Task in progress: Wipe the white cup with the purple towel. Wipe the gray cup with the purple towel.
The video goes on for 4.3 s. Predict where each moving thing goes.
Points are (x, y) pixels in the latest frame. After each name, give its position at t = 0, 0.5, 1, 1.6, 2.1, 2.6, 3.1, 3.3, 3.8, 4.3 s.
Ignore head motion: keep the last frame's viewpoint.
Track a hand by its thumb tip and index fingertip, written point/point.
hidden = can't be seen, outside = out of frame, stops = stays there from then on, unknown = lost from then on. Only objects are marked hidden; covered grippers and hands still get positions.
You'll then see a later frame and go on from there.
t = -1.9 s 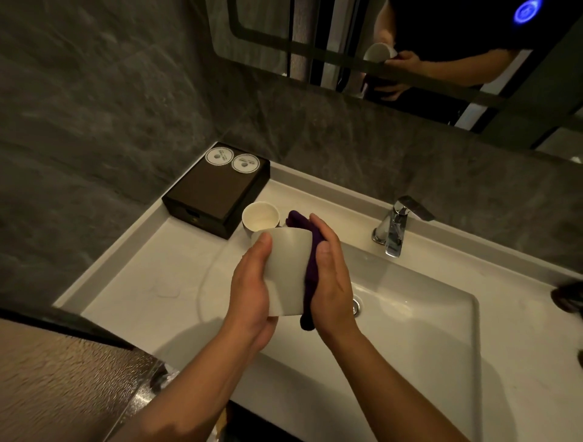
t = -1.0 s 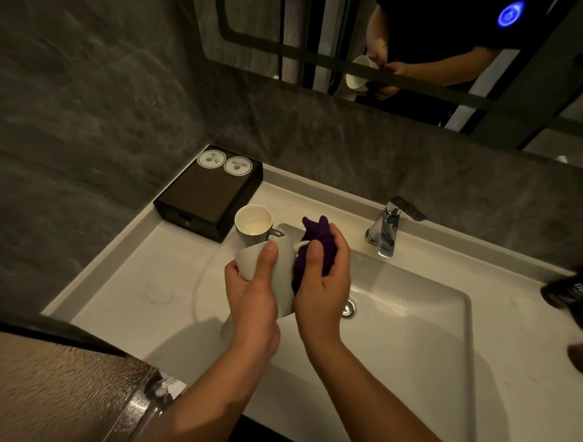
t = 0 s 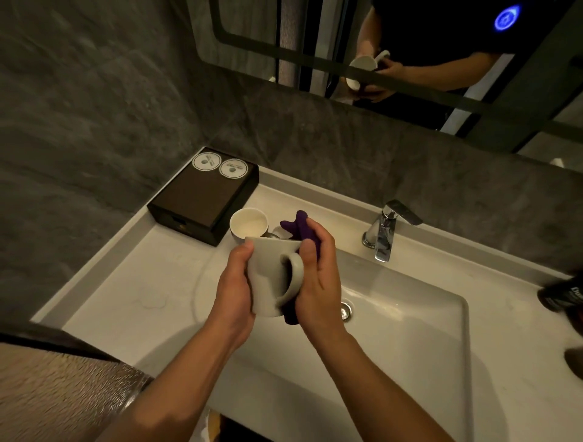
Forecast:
white cup: (272, 276) (266, 259) (259, 265) (200, 272) (191, 260) (199, 251) (271, 200) (304, 190) (314, 199) (314, 204)
purple towel: (302, 231) (289, 268) (280, 262) (230, 269) (242, 261) (242, 289) (297, 271) (330, 261) (338, 248) (337, 250)
left hand: (252, 242)/(271, 240) (250, 238)/(263, 231) (238, 249)/(252, 242) (197, 258)/(202, 244) (179, 255)/(174, 243) (223, 243)/(176, 238) (295, 209)/(256, 184) (325, 199)/(290, 178) (333, 206)/(301, 189) (332, 206)/(293, 179)
right hand: (305, 240)/(306, 218) (293, 254)/(293, 228) (289, 246)/(290, 221) (222, 251)/(222, 228) (249, 236)/(236, 233) (248, 262)/(246, 252) (315, 250)/(312, 238) (343, 243)/(347, 230) (347, 231)/(353, 218) (347, 232)/(354, 222)

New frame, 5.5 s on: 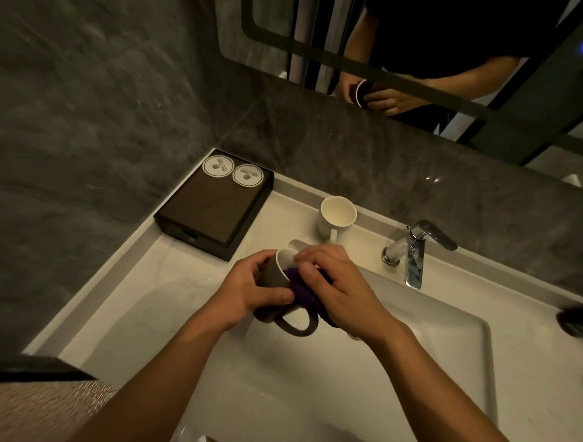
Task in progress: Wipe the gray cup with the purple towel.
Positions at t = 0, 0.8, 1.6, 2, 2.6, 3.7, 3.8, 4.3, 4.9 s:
gray cup: (278, 288) (270, 306) (276, 331) (279, 325) (291, 302) (298, 294) (299, 295) (302, 296) (306, 298)
purple towel: (305, 290) (310, 301) (306, 317) (287, 332) (319, 313) (327, 306) (321, 308) (328, 316) (334, 302)
left hand: (296, 296)/(291, 255) (283, 295)/(292, 271) (283, 281)/(293, 303) (275, 302)/(280, 311) (278, 275)/(282, 282) (286, 266)/(279, 251) (279, 249)/(284, 257) (263, 263)/(281, 256) (294, 272)/(292, 264)
right hand: (300, 265)/(292, 268) (320, 282)/(303, 283) (289, 331)/(294, 317) (277, 367)/(281, 344) (301, 314)/(301, 293) (325, 277)/(306, 274) (321, 281)/(303, 281) (341, 280)/(310, 275) (337, 267)/(312, 274)

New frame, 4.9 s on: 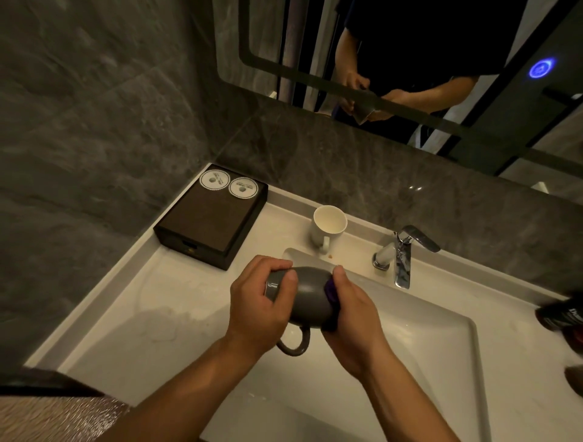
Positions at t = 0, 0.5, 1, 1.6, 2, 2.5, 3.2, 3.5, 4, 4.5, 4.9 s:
gray cup: (305, 296) (299, 290) (299, 288) (307, 297) (308, 341) (296, 315) (284, 315) (286, 291) (296, 294) (287, 292) (296, 278)
purple towel: (331, 299) (325, 300) (333, 296) (342, 292) (325, 310) (326, 274) (298, 281) (308, 295) (324, 293) (317, 290) (329, 283)
left hand: (293, 273)/(291, 266) (274, 258)/(277, 257) (276, 253)/(286, 263) (284, 264)/(305, 267) (318, 293)/(328, 306) (287, 273)/(311, 287) (294, 279)/(299, 271) (277, 270)/(291, 265) (265, 271)/(292, 265) (263, 265)/(286, 265) (270, 247)/(282, 249)
right hand: (332, 267)/(310, 274) (336, 266)/(308, 277) (319, 295)/(303, 286) (344, 252)/(319, 274) (312, 279)/(316, 309) (335, 310)/(319, 286) (298, 302)/(285, 273) (317, 278)/(317, 253) (338, 270)/(323, 255) (319, 277)/(330, 245) (334, 281)/(348, 245)

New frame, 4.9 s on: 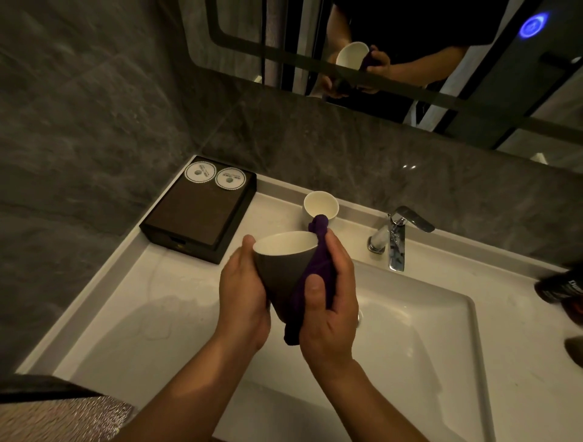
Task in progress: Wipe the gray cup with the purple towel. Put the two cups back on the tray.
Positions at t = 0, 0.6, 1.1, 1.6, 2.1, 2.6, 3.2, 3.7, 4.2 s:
gray cup: (283, 268) (277, 261) (288, 279) (286, 269) (291, 262) (307, 269) (297, 240) (271, 221) (267, 220)
purple towel: (312, 272) (298, 274) (316, 265) (315, 275) (319, 276) (335, 300) (333, 266) (340, 239) (338, 236)
left hand: (254, 238)/(267, 239) (279, 247)/(267, 241) (301, 257)/(285, 240) (285, 242)/(265, 233) (298, 239)/(276, 237) (317, 256)/(293, 225) (319, 241)/(289, 219) (289, 230)/(261, 203) (288, 226)/(250, 198)
right hand: (317, 270)/(331, 231) (300, 270)/(306, 238) (328, 224)/(304, 226) (329, 237)/(321, 236) (338, 242)/(320, 238) (320, 259)/(304, 263) (346, 243)/(342, 237) (342, 229)/(348, 220) (342, 233)/(352, 220)

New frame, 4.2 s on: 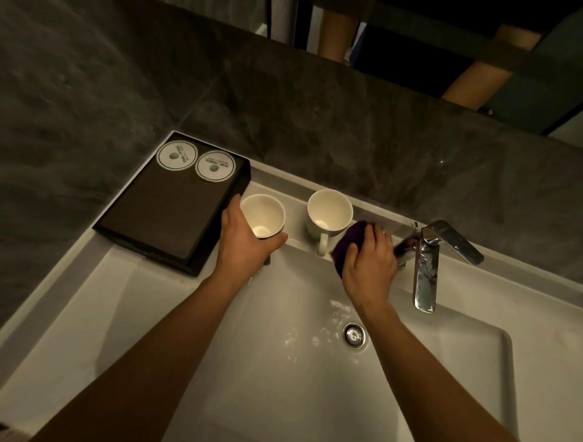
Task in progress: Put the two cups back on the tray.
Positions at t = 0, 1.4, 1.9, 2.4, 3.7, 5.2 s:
white cup: (328, 216) (328, 216) (328, 216) (328, 216) (325, 216) (211, 138)
gray cup: (261, 221) (224, 178) (163, 125) stops
left hand: (285, 235)/(238, 194) (145, 279)/(116, 255) stops
right hand: (354, 245)/(368, 227) (229, 205)/(228, 221) (165, 146)/(175, 160) (158, 142)/(169, 156) (318, 242)/(324, 250) (215, 161)/(219, 170)

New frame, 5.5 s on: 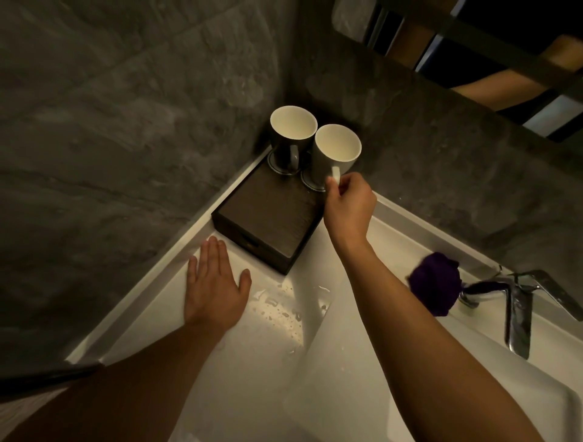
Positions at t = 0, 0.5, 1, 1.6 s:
right hand: (332, 175)/(333, 184) (292, 164)/(301, 162) (272, 157)/(278, 160) (328, 179)/(340, 178)

